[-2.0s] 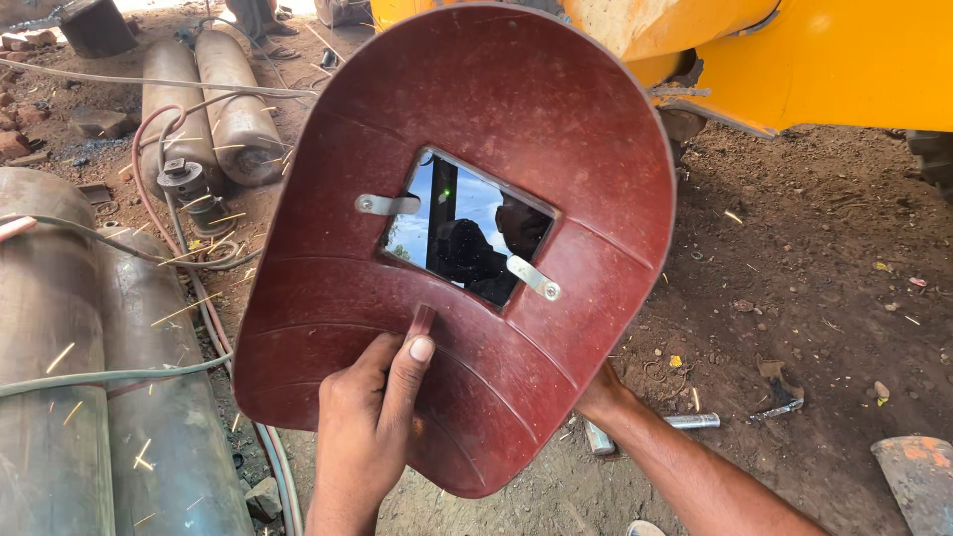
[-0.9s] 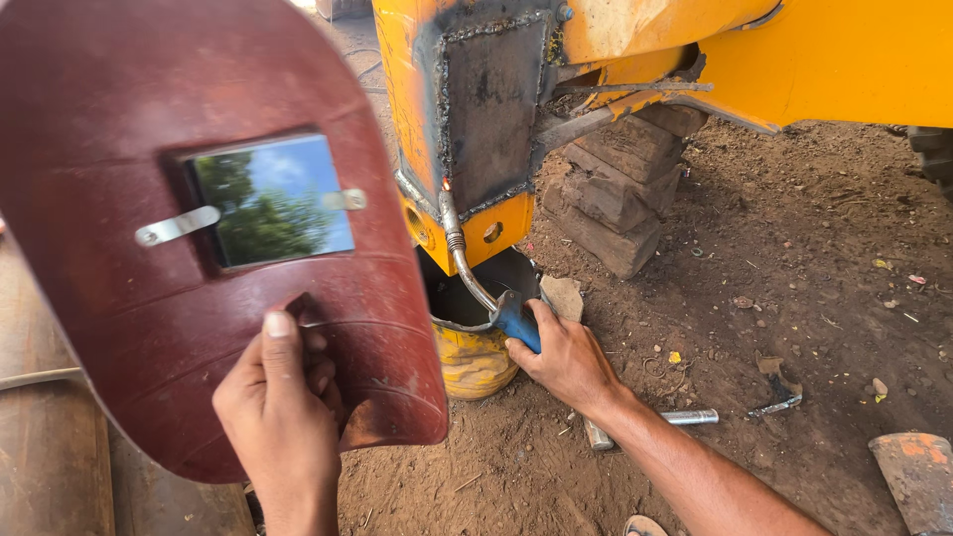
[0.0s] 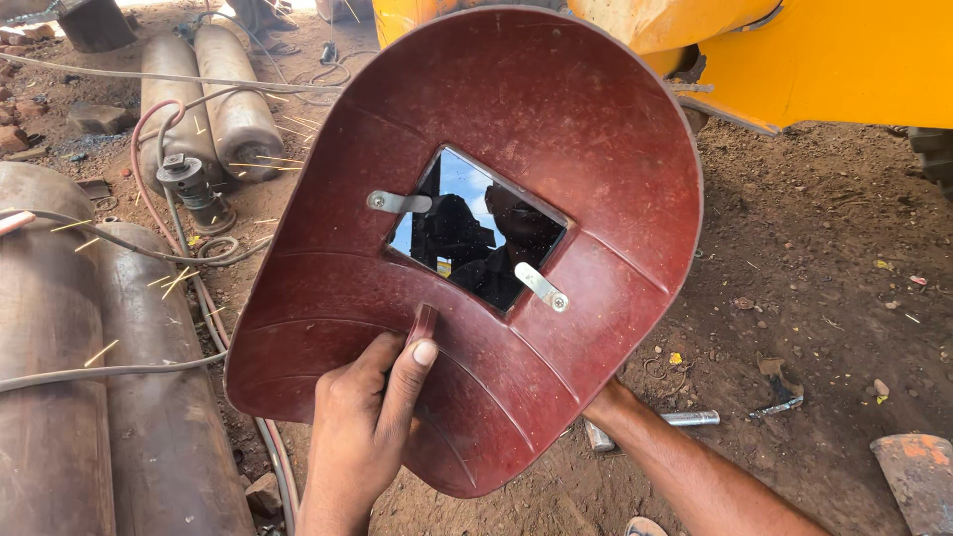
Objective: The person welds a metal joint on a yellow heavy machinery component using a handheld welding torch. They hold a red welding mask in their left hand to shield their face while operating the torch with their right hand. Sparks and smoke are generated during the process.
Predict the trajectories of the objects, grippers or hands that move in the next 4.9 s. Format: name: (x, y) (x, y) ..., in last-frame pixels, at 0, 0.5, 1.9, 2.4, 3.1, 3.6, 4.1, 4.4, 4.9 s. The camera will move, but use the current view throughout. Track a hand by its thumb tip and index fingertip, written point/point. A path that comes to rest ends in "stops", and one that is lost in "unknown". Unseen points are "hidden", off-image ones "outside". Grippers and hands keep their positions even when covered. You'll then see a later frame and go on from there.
red handheld welding mask: (469, 249) (467, 248) (413, 233) (462, 254) (379, 227) (216, 235) (344, 236) (458, 266) (462, 270)
welding torch with blue handle: hidden hidden hidden hidden (528, 340) (501, 320) (507, 325) hidden hidden
left hand: (425, 342)/(423, 365) (420, 342)/(420, 359) (384, 323)/(388, 339) (425, 338)/(416, 363) (360, 313)/(376, 338) (243, 313)/(297, 350) (340, 312)/(357, 346) (419, 338)/(409, 359) (425, 342)/(414, 370)
right hand: (523, 351)/(526, 318) (522, 353)/(524, 322) (517, 345)/(530, 329) (531, 350)/(533, 333) (523, 354)/(535, 329) (511, 354)/(533, 314) (517, 351)/(536, 325) (523, 354)/(526, 337) (532, 357)/(536, 345)

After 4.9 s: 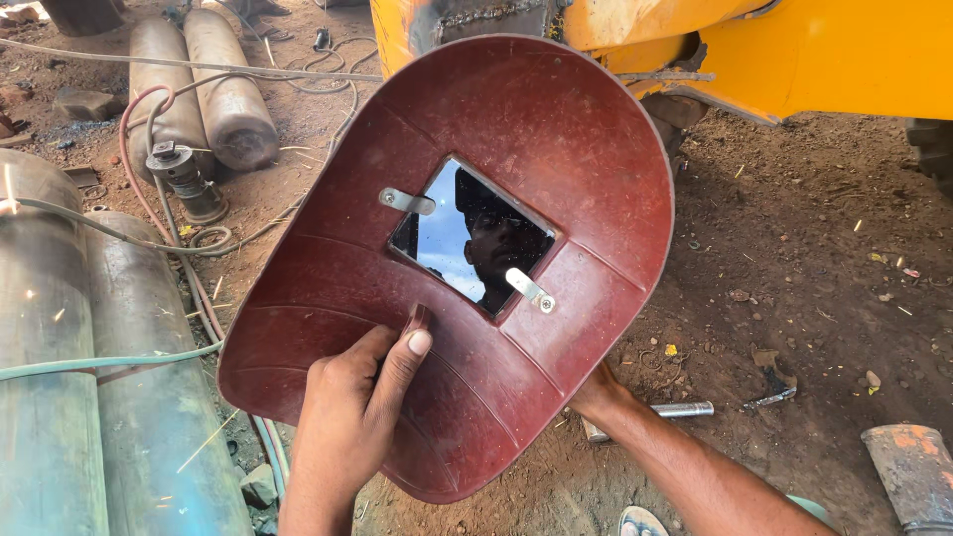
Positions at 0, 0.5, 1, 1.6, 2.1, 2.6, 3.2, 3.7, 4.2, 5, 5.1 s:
red handheld welding mask: (457, 262) (456, 263) (404, 240) (191, 239) (213, 228) (315, 220) (464, 232) (462, 233) (440, 228) (230, 220) (256, 220)
welding torch with blue handle: hidden hidden hidden (500, 315) (505, 292) (506, 288) hidden hidden hidden (503, 302) (503, 301)
left hand: (420, 334)/(409, 362) (419, 334)/(411, 361) (368, 316)/(372, 342) (204, 312)/(265, 345) (238, 308)/(291, 345) (319, 309)/(345, 344) (430, 326)/(432, 344) (428, 328)/(430, 352) (407, 320)/(413, 345) (260, 307)/(308, 344) (280, 307)/(322, 342)
right hand: (528, 349)/(532, 338) (527, 351)/(533, 343) (511, 351)/(525, 325) (518, 347)/(525, 320) (519, 326)/(538, 278) (520, 323)/(537, 281) (540, 336)/(538, 325) (541, 341)/(537, 331) (534, 338)/(535, 332) (517, 335)/(536, 290) (519, 335)/(538, 291)

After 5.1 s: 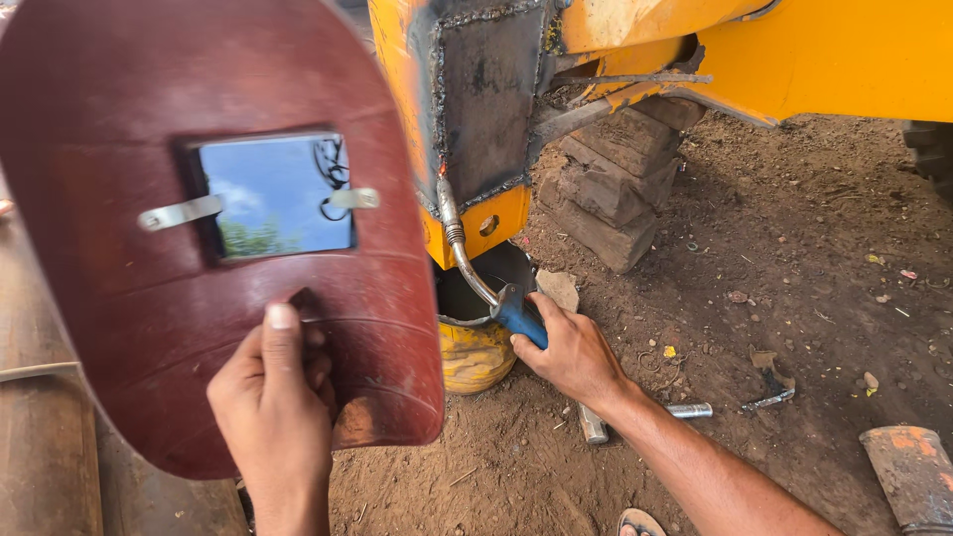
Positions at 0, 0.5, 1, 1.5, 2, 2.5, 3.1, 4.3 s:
red handheld welding mask: (256, 223) (456, 235) (461, 239) (461, 241) (238, 226) (220, 228) (437, 245) (462, 254)
left hand: (281, 310)/(322, 345) (416, 331)/(421, 348) (420, 331)/(426, 355) (420, 329)/(425, 347) (265, 309)/(313, 344) (244, 313)/(296, 348) (399, 330)/(403, 364) (424, 335)/(418, 367)
right hand: (519, 338)/(538, 294) (523, 355)/(526, 329) (537, 343)/(535, 334) (533, 347)/(531, 339) (516, 352)/(533, 304) (516, 348)/(535, 304) (515, 357)/(524, 341) (534, 368)/(541, 356)

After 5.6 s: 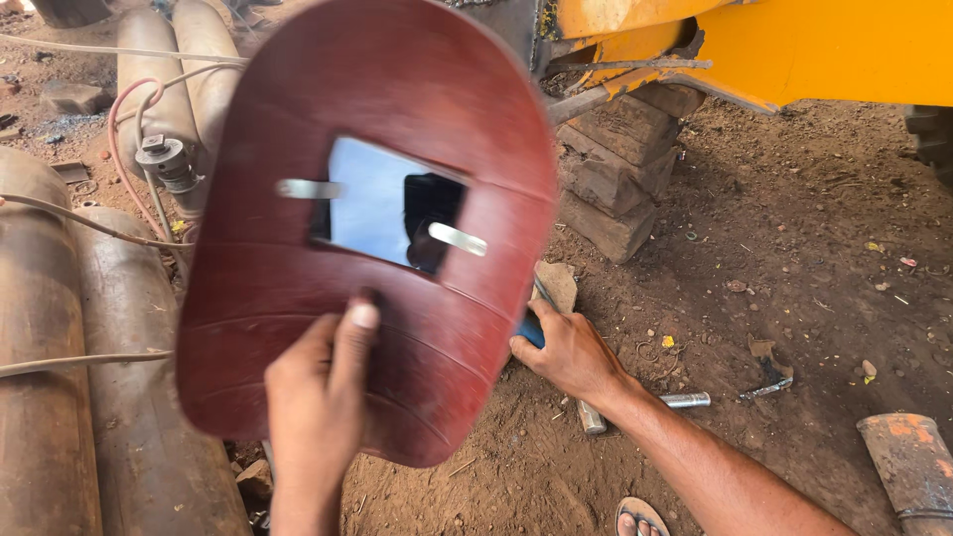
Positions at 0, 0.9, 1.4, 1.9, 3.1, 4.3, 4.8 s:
red handheld welding mask: (377, 229) (213, 224) (210, 222) (380, 217) (456, 234) (193, 266) (221, 241)
welding torch with blue handle: (529, 325) (505, 306) (515, 294) (543, 309) hidden (551, 282) (546, 292)
left hand: (361, 308)/(368, 336) (239, 305)/(290, 341) (236, 304)/(288, 340) (366, 302)/(379, 334) (422, 322)/(420, 344) (217, 311)/(254, 348) (238, 299)/(277, 336)
right hand: (517, 337)/(536, 319) (523, 341)/(536, 290) (533, 327)/(548, 278) (538, 323)/(550, 292) (531, 344)/(535, 332) (564, 308)/(566, 295) (556, 318)/(568, 281)

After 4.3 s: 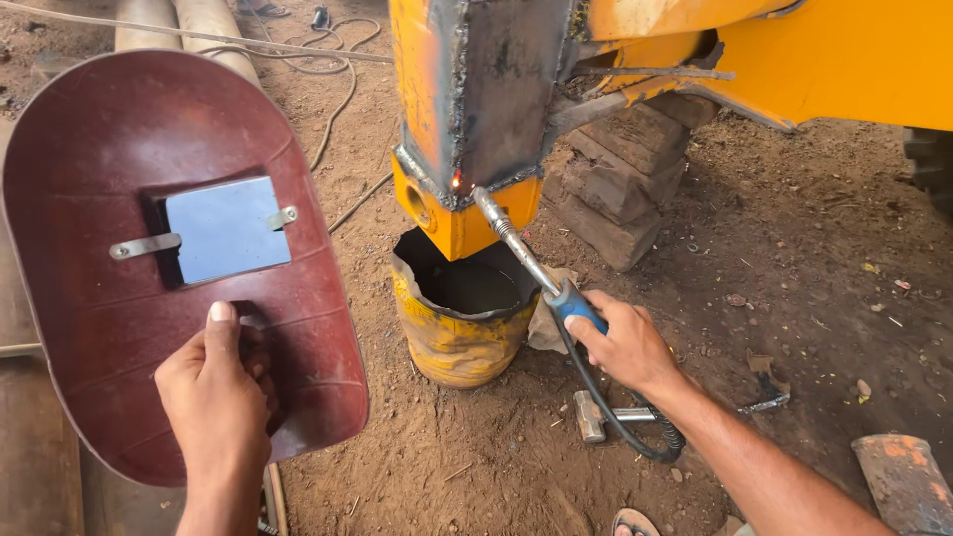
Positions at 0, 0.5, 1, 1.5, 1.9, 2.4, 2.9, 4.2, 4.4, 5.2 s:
red handheld welding mask: (201, 256) (233, 232) (254, 219) (466, 242) (517, 254) (512, 254) (511, 257) (222, 243) (221, 241) (229, 215)
welding torch with blue handle: (560, 295) (554, 305) (558, 301) hidden hidden hidden hidden (563, 306) (560, 297) (540, 267)
left hand: (222, 304)/(257, 345) (247, 294)/(284, 334) (272, 289)/(308, 328) (432, 323)/(425, 353) (475, 342)/(462, 364) (471, 338)/(464, 356) (469, 337)/(462, 356) (248, 297)/(296, 334) (249, 297)/(297, 333) (266, 293)/(314, 325)
right hand: (573, 322)/(575, 308) (564, 331)/(577, 295) (568, 327)/(581, 294) (573, 332)/(583, 308) (580, 342)/(585, 312) (582, 343)/(588, 309) (578, 344)/(586, 305) (574, 335)/(587, 299) (566, 330)/(582, 286) (541, 302)/(566, 257)

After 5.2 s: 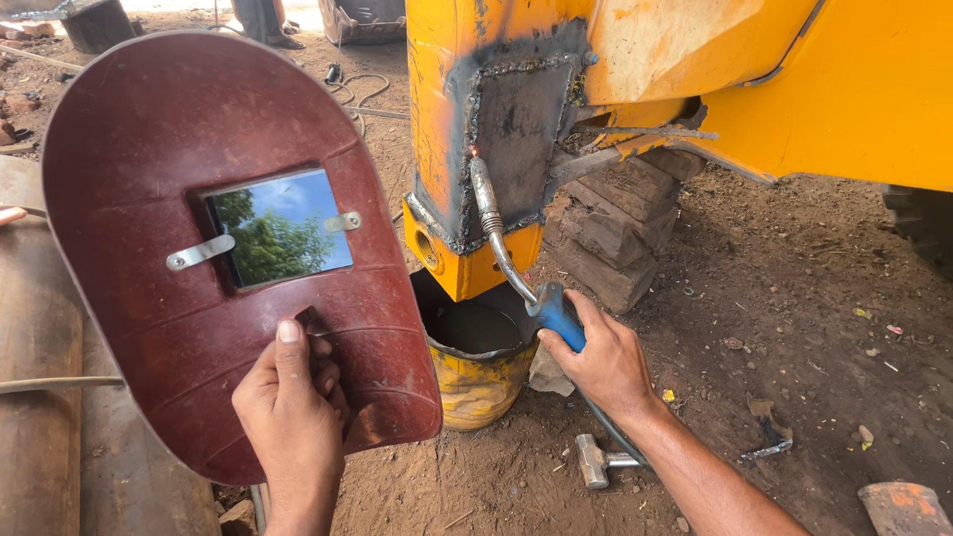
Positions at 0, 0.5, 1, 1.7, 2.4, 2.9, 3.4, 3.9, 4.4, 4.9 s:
red handheld welding mask: (256, 253) (247, 210) (286, 207) (394, 209) (497, 240) (492, 239) (374, 212) (255, 206) (259, 202) (448, 225)
welding torch with blue handle: (542, 302) (507, 311) (505, 305) (535, 335) hidden hidden (529, 330) (509, 319) (510, 320) hidden
left hand: (287, 326)/(328, 357) (283, 284)/(327, 318) (314, 289)/(353, 325) (389, 300)/(407, 333) (468, 331)/(463, 355) (462, 333)/(460, 354) (378, 300)/(404, 335) (277, 290)/(327, 324) (286, 292)/(334, 325) (424, 316)/(428, 336)
right hand: (544, 336)/(567, 293) (519, 349)/(534, 307) (515, 343)/(538, 298) (520, 344)/(535, 311) (541, 362)/(535, 338) (533, 366)/(529, 344) (525, 361)/(542, 314) (520, 356)/(542, 308) (522, 357)/(543, 310) (522, 356)/(530, 341)

